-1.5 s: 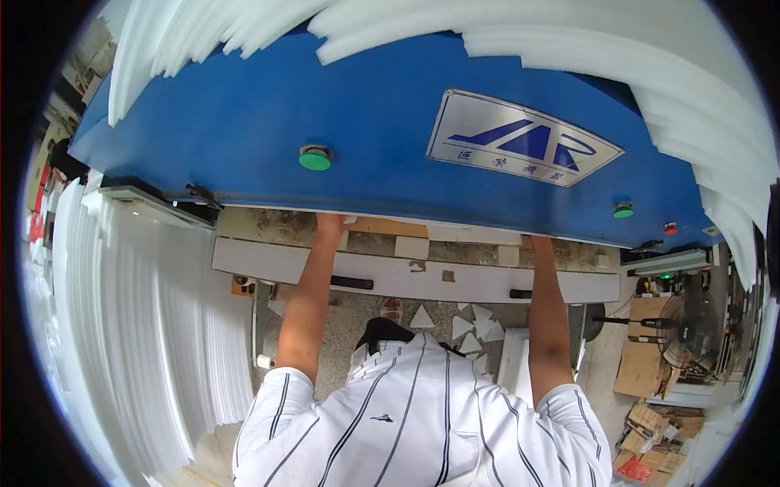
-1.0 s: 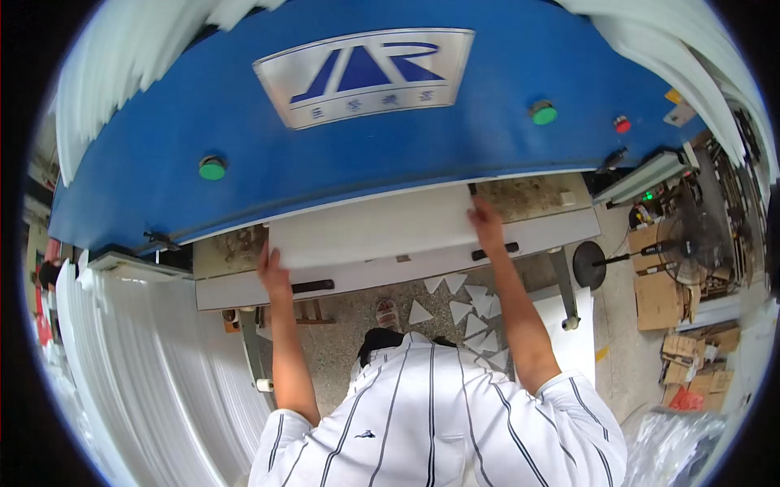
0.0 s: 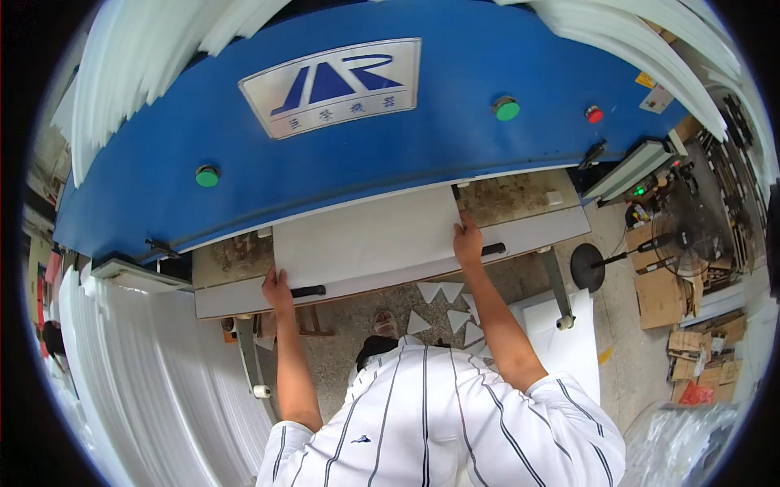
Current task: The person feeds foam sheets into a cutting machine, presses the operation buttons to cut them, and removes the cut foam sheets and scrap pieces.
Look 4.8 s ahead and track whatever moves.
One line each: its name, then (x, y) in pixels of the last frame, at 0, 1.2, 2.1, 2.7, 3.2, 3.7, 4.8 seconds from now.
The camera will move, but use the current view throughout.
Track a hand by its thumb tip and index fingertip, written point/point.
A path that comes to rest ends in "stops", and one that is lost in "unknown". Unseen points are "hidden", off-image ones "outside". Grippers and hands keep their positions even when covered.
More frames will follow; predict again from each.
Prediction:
left hand: (281, 270)/(274, 263) (208, 162)/(163, 162) (359, 338)/(347, 326) (394, 334)/(392, 324) (260, 271)/(247, 269) (274, 256)/(268, 264) (273, 230)/(278, 222)
right hand: (456, 226)/(461, 215) (474, 100)/(512, 70) (534, 243)/(545, 229) (534, 242)/(546, 223) (531, 242)/(542, 223) (500, 225)/(509, 210) (460, 195)/(456, 185)

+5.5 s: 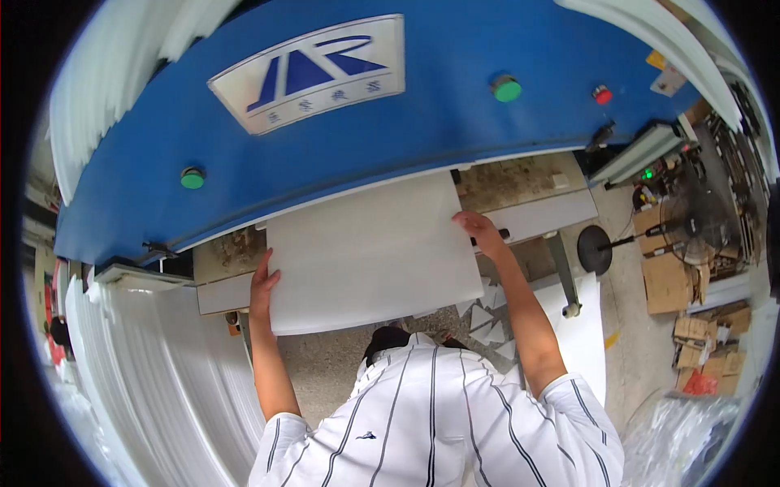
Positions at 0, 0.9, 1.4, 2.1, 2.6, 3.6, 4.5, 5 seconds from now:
left hand: (280, 275)/(272, 249) (289, 281)/(278, 257) (205, 151)/(148, 151) (245, 231)/(211, 223) (303, 296)/(272, 278) (250, 322)/(227, 308) (260, 249)/(259, 246) (252, 226)/(254, 213)
right hand: (462, 220)/(455, 219) (465, 222)/(459, 219) (484, 81)/(531, 48) (510, 177)/(539, 150) (531, 245)/(550, 223) (530, 234)/(542, 211) (461, 205)/(464, 191) (454, 178)/(448, 167)

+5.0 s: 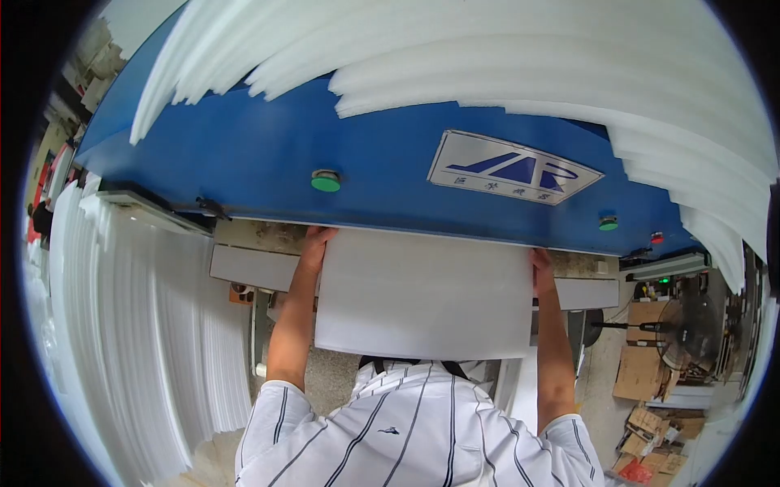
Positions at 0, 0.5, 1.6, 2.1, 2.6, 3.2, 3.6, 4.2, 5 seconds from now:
white foam sheets with triangle cuts: (427, 295) (423, 296) (426, 312) stops
left hand: (334, 227)/(336, 211) (330, 219)/(330, 205) (343, 288)/(346, 261) (331, 235)/(329, 212) (378, 164)/(327, 133) (437, 342)/(417, 317) (542, 379)/(542, 353) (407, 411)/(405, 395) (254, 382)/(242, 360)
right hand: (532, 251)/(527, 237) (531, 247)/(527, 239) (525, 292)/(514, 287) (599, 263)/(629, 250) (606, 217)/(643, 204) (546, 402)/(562, 393) (554, 420)/(562, 411) (519, 444)/(528, 438) (490, 418)/(479, 397)

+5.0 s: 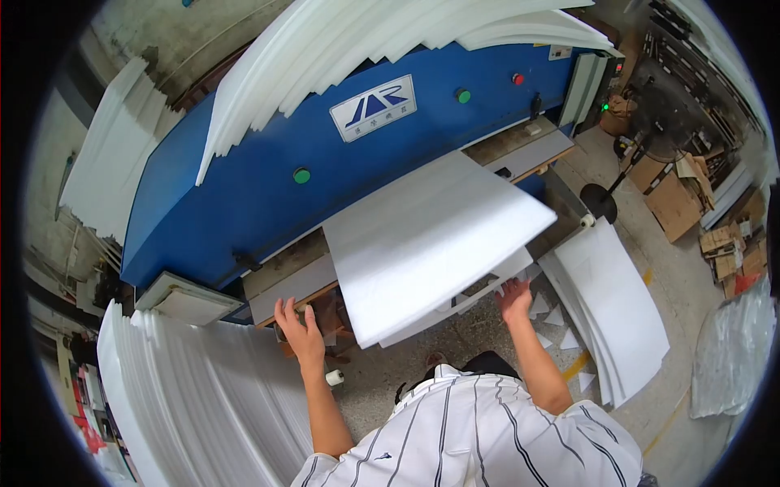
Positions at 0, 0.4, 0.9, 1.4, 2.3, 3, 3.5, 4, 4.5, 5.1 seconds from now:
white foam sheets with triangle cuts: (433, 247) (424, 249) (423, 250) (425, 254) (453, 248) (575, 298) (638, 361) (660, 389) (648, 309) (618, 299)
left hand: (307, 308)/(294, 298) (363, 301)/(347, 291) (348, 266)/(337, 268) (316, 219)/(324, 218) (314, 200)/(320, 195) (426, 285)/(435, 282) (561, 329)/(562, 325) (602, 324)/(599, 323) (611, 301)/(602, 299) (510, 298)/(498, 298)
right hand: (530, 277)/(513, 275) (537, 266)/(522, 261) (523, 265)/(519, 261) (514, 261)/(517, 255) (566, 231)/(572, 226) (729, 335)/(733, 323) unknown

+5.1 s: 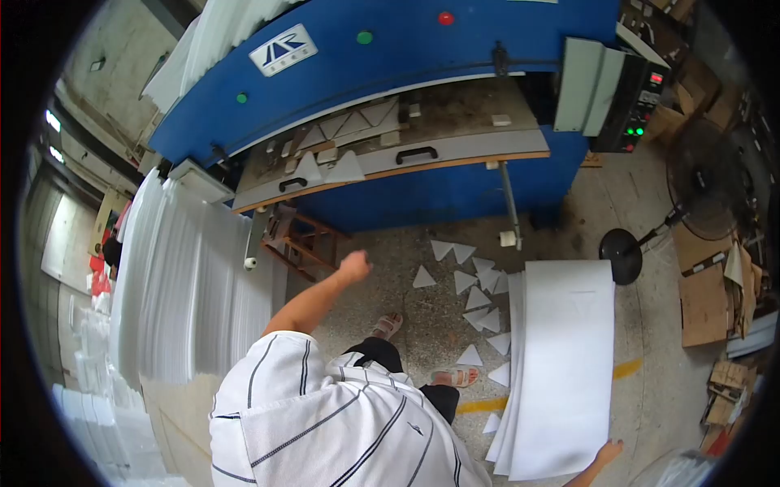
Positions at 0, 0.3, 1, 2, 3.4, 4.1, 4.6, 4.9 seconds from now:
plain white foam sheets: hidden hidden hidden hidden (171, 33) (100, 147) (120, 237) (159, 246)
triangular foam scrap: (307, 169) (307, 169) (307, 144) (210, 381) hidden hidden hidden hidden
triangular foam scrap: (346, 169) (346, 169) (346, 169) (212, 377) hidden hidden hidden hidden
left hand: (371, 265)/(363, 259) (315, 189)/(306, 184) (307, 147)/(303, 144) (207, 380)/(213, 391) (167, 92)/(156, 91) (97, 318)/(91, 326) (204, 431)/(212, 430) (230, 422)/(237, 423)
right hand: (610, 440)/(622, 439) (571, 393)/(577, 383) (492, 230)/(493, 220) (206, 15)/(192, 6) outside (151, 91)/(154, 111) (167, 138)/(156, 145) (175, 179)/(179, 178)

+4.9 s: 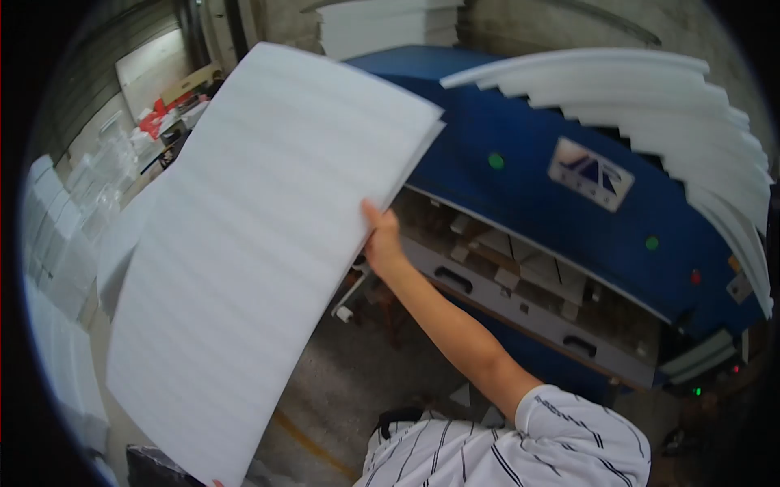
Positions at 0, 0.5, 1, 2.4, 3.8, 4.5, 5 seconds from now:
plain white foam sheets: (262, 250) (374, 340) (437, 288) (500, 319) (531, 264) (530, 264) (566, 219)
left hand: (234, 473)/(236, 470) (250, 466)/(249, 463) (369, 379)/(365, 374) (398, 341)/(394, 328) (478, 237)/(476, 228) (469, 240)/(471, 233) (520, 162)/(501, 132)
right hand: (371, 204)/(367, 197) (478, 346)/(471, 343) (535, 294)/(530, 290) (544, 398)/(551, 393) (582, 296)/(587, 290) (585, 298)/(592, 288) (639, 226)/(664, 223)

